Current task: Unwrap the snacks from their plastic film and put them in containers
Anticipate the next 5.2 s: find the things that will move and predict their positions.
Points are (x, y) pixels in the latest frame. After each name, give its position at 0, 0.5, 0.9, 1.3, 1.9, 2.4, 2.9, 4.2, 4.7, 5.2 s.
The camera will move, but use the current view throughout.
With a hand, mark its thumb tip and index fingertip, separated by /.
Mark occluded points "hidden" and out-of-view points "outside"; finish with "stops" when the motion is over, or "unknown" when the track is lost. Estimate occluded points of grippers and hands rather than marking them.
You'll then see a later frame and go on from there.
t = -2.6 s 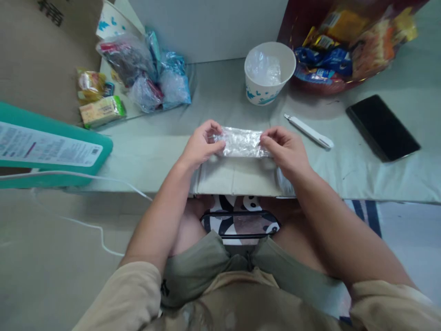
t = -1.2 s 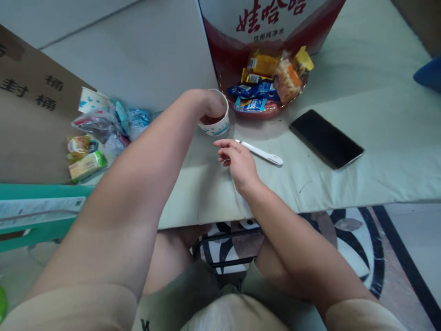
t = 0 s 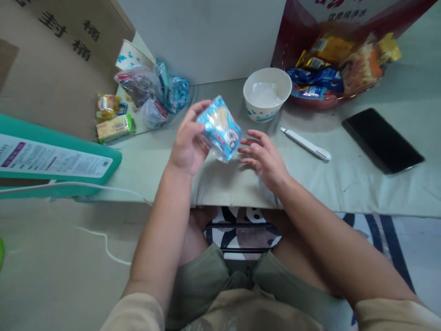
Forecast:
light blue snack packet: (220, 130) (231, 140) (225, 153) (229, 148) (235, 156) (233, 152) (238, 168) (249, 143) (242, 148) (260, 144)
clear plastic film: (220, 130) (232, 137) (225, 150) (230, 147) (236, 155) (233, 151) (230, 162) (240, 157) (237, 175) (234, 171)
white utility knife: (307, 144) (307, 144) (307, 144) (292, 144) (256, 156) (292, 153) (300, 150) stops
left hand: (211, 116)/(209, 106) (242, 157)/(232, 141) (221, 142)/(216, 136) (226, 159)/(221, 140) (233, 166)/(235, 142) (233, 163)/(229, 138) (216, 136)/(215, 141) (204, 145)/(206, 149) (223, 146)/(219, 153) (215, 144)/(203, 148)
right hand: (245, 147)/(246, 137) (243, 168)/(242, 142) (278, 150)/(281, 133) (295, 147)/(292, 147) (258, 160)/(255, 158) (291, 156)/(289, 153) (262, 164)/(259, 145) (262, 186)/(257, 189) (251, 167)/(241, 152) (260, 155)/(254, 142)

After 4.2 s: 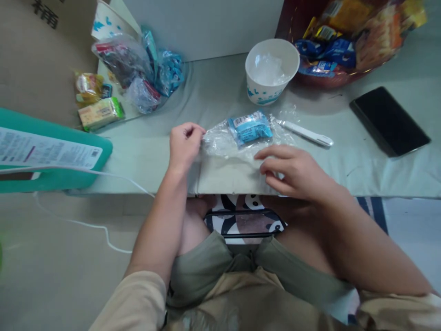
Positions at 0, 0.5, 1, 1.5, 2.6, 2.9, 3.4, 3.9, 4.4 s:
light blue snack packet: (250, 128) (242, 133) (262, 129) (325, 36) stops
clear plastic film: (241, 143) (238, 163) (234, 158) (255, 153) (243, 155) (231, 136) (264, 130) (248, 148) (248, 170)
left hand: (202, 130)/(204, 135) (223, 131)/(219, 139) (214, 129)/(201, 134) (218, 133)/(203, 136) (217, 166)/(223, 173) (203, 141)/(205, 150) (213, 146)/(211, 149) (201, 126)/(197, 138) (218, 147)/(217, 124)
right hand: (265, 172)/(261, 176) (252, 153)/(242, 138) (264, 139)/(257, 125) (371, 59)/(396, 33) (293, 170)/(278, 139) (268, 195)/(261, 168) (302, 126)/(298, 139) (294, 148)/(307, 124) (284, 179)/(295, 144)

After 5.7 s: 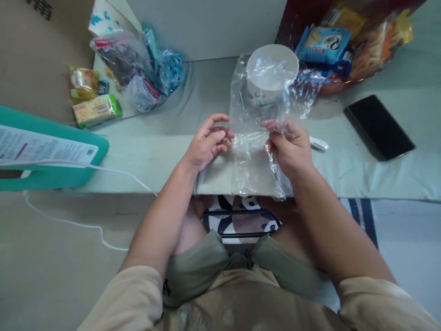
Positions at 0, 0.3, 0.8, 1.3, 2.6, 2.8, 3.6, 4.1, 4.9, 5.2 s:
clear plastic film: (260, 129) (247, 140) (245, 156) (249, 138) (236, 132) (225, 117) (271, 81) hidden hidden hidden
bunch of blue snack sachets: (170, 71) (170, 71) (170, 71) (170, 71) (170, 71) (170, 71) (170, 71) (166, 71) (203, 60) (227, 145)
clear plastic film: (170, 71) (170, 71) (170, 71) (170, 71) (170, 71) (170, 71) (170, 71) (166, 71) (205, 60) (230, 143)
left hand: (230, 136)/(229, 125) (232, 138)/(236, 131) (227, 127)/(227, 144) (237, 142)/(232, 134) (238, 125)/(233, 126) (231, 111)/(219, 116) (282, 77)/(286, 77) (175, 65)/(170, 46) (172, 15)/(182, 30) (231, 107)/(221, 123)
right hand: (264, 127)/(265, 132) (255, 135)/(256, 133) (278, 127)/(271, 140) (254, 140)/(263, 122) (279, 125)/(265, 132) (284, 121)/(274, 131) (294, 107)/(282, 119) (257, 126)/(254, 134) (251, 129)/(251, 135) (251, 133)/(244, 124)

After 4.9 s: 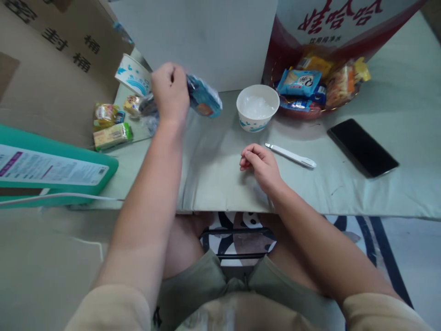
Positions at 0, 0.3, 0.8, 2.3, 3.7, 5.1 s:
white utility knife: (291, 155) (291, 155) (291, 155) (291, 155) (294, 147) (298, 151)
bunch of blue snack sachets: (203, 97) (223, 165) (234, 148) (238, 158) (224, 147) (233, 156)
clear plastic film: (205, 97) (226, 163) (236, 148) (239, 158) (226, 147) (233, 155)
left hand: (178, 72)/(185, 82) (221, 136)/(215, 147) (231, 160)/(216, 137) (235, 171)/(231, 144) (224, 151)/(206, 138) (223, 152)/(215, 148)
right hand: (241, 151)/(243, 156) (240, 156)/(237, 147) (236, 157)/(249, 135) (252, 149)/(245, 149) (285, 152)/(287, 148) (254, 160)/(250, 141)

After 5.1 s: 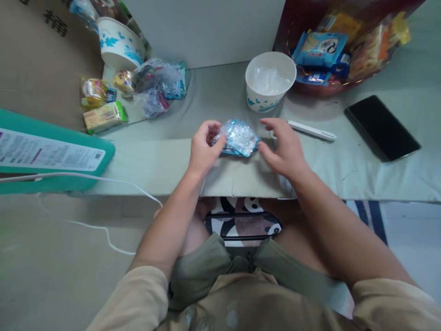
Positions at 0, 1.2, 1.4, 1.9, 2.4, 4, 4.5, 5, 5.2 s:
bunch of blue snack sachets: (237, 139) (244, 149) (245, 151) (245, 157) (242, 158) (258, 143) (291, 99) (326, 53) (323, 58)
clear plastic film: (238, 138) (243, 145) (246, 145) (236, 156) (247, 155) (241, 160) (241, 147) (247, 148) (248, 147)
left hand: (228, 133)/(219, 129) (221, 153)/(223, 154) (219, 156)/(220, 159) (194, 148)/(194, 141) (229, 156)/(223, 160) (230, 137)/(229, 147) (215, 132)/(216, 136) (221, 132)/(222, 135) (221, 132)/(225, 134)
right hand: (261, 143)/(258, 120) (263, 148)/(255, 142) (262, 152)/(255, 150) (258, 173)/(251, 176) (256, 163)/(248, 148) (257, 151)/(259, 131) unknown

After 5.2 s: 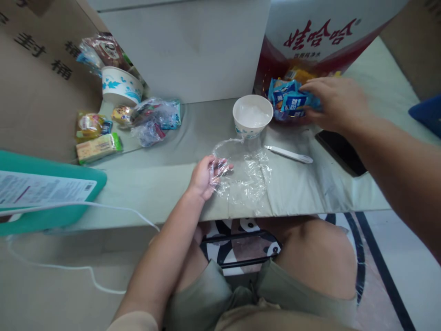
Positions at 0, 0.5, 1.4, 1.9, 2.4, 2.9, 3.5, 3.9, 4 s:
clear plastic film: (241, 171) (231, 176) (227, 182) (235, 177) (226, 180) (228, 162) (230, 175) (230, 168) (230, 167)
left hand: (216, 159)/(220, 161) (217, 157)/(216, 165) (186, 161)/(185, 165) (225, 188)/(229, 175) (209, 192)/(219, 173) (209, 204)/(212, 187) (188, 162)/(189, 165) (186, 163)/(187, 165) (186, 161)/(187, 162)
right hand: (301, 106)/(299, 88) (246, 182)/(235, 175) (261, 173)/(260, 162) (264, 180)/(255, 179) (257, 194)/(255, 195) (272, 165)/(280, 168) (270, 158)/(273, 158) (269, 155)/(273, 155) (269, 151)/(273, 150)

